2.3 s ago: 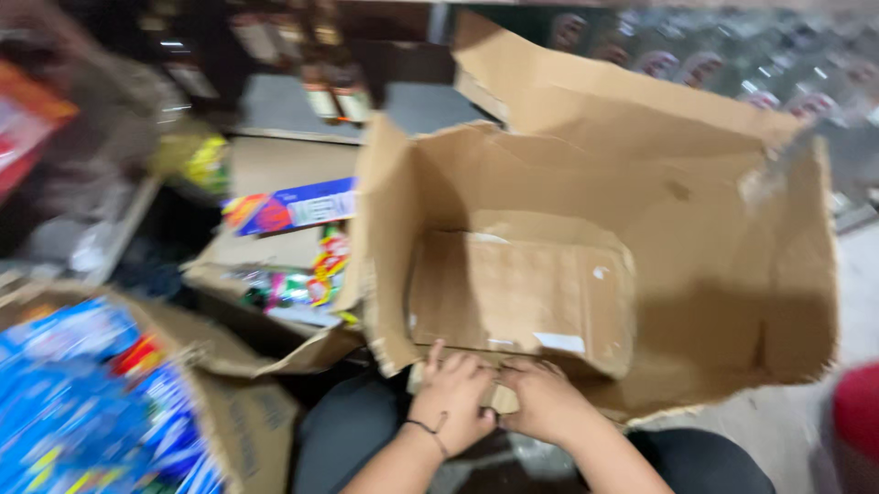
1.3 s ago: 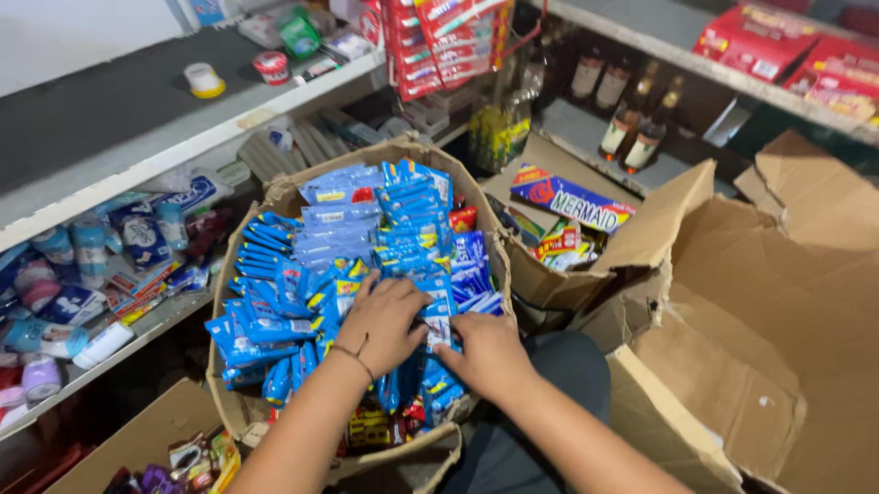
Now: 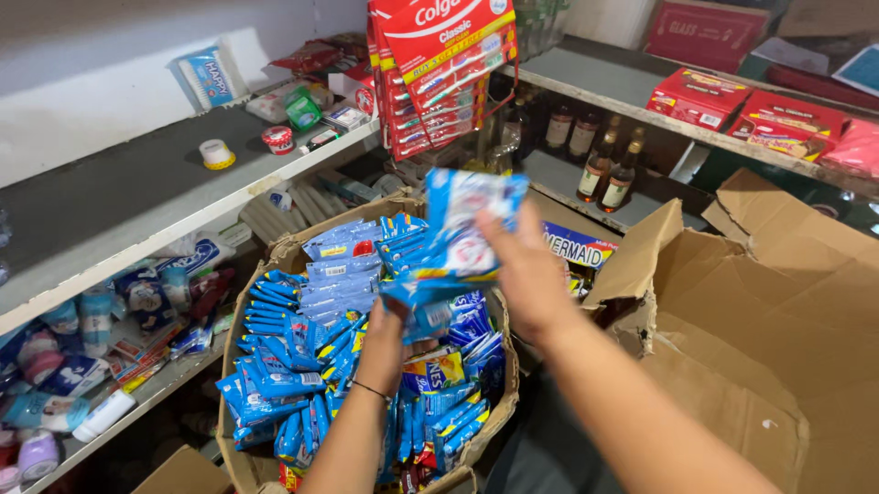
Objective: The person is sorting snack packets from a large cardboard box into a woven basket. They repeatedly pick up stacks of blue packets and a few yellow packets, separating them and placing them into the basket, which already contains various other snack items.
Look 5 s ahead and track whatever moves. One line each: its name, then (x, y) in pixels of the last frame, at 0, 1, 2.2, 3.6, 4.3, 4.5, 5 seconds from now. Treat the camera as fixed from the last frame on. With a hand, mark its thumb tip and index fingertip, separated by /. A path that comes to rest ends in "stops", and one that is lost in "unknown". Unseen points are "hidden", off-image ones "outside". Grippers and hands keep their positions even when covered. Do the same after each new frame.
stack of blue milk packets: (464, 240) (672, 360) hidden hidden hidden hidden hidden
stack of blue milk packets: (408, 311) (408, 311) hidden (393, 312) (466, 263) (490, 245) (442, 310)
left hand: (400, 300)/(407, 290) (654, 338)/(664, 329) (651, 377)/(643, 374) (409, 364)/(412, 336) (432, 349)/(416, 322) (413, 318)/(411, 320) (414, 325)/(408, 297)
right hand: (484, 219)/(482, 202) (703, 353)/(690, 336) (622, 334)/(628, 331) (423, 335)/(432, 328) (496, 231)/(495, 223) (529, 216)/(517, 210) (444, 307)/(443, 291)

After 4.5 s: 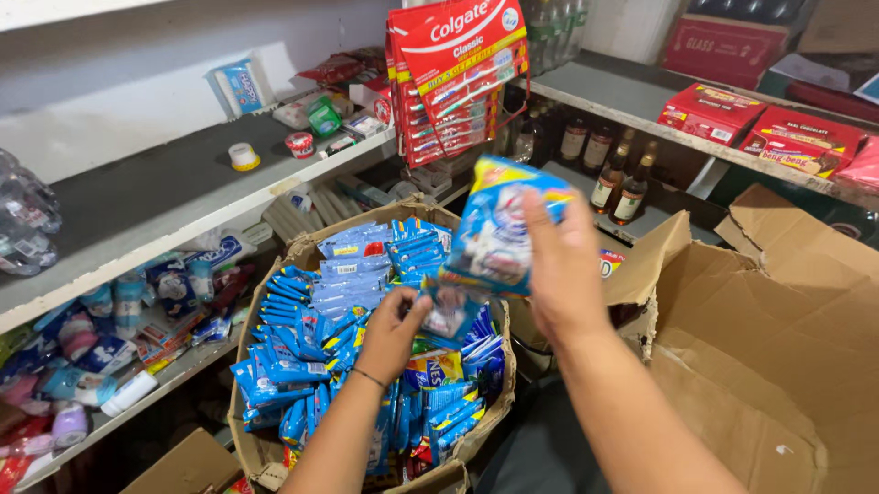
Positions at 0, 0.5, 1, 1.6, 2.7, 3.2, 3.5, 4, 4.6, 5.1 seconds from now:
stack of blue milk packets: (501, 236) (454, 296) (511, 262) (460, 311) (675, 398) (736, 411) (683, 372) (669, 347) (655, 331) hidden
left hand: (427, 303)/(425, 306) (427, 306)/(423, 283) (430, 318)/(424, 317) (446, 320)/(437, 292) (671, 400)/(665, 368) (711, 401)/(683, 392) (657, 372)/(652, 380) (653, 358)/(661, 363) (685, 363)/(693, 372) (657, 302)/(658, 268)
right hand: (533, 204)/(524, 199) (456, 291)/(455, 278) (518, 252)/(518, 224) (461, 321)/(482, 281) (692, 402)/(704, 360) (738, 395)/(757, 397) (679, 366)/(712, 365) (678, 357)/(683, 352) (693, 382)/(688, 372) (637, 307)/(643, 286)

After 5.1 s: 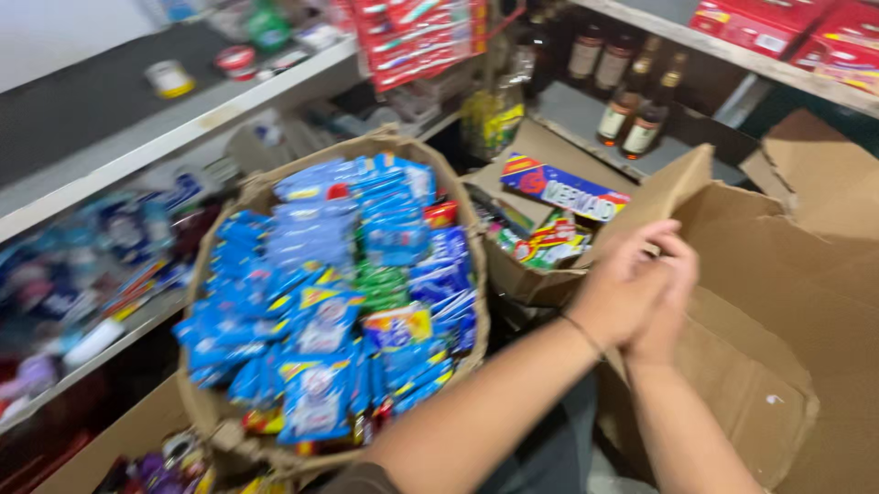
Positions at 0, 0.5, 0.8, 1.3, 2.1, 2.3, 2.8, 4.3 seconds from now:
stack of blue milk packets: (323, 321) (323, 321) (322, 327) (326, 302) (409, 258) (389, 277) (362, 287) (630, 358)
left hand: (666, 267)/(669, 226) (341, 330)/(321, 283) (316, 329)/(296, 301) (299, 271)/(281, 255) (349, 313)/(346, 288) (339, 274)/(353, 264) (362, 293)/(347, 239) (617, 356)/(604, 292)
right hand: (641, 272)/(650, 246) (375, 337)/(388, 296) (357, 353)/(370, 304) (353, 365)/(355, 336) (412, 248)/(429, 226) (406, 257)/(428, 232) (381, 293)/(421, 234) (630, 396)/(679, 302)

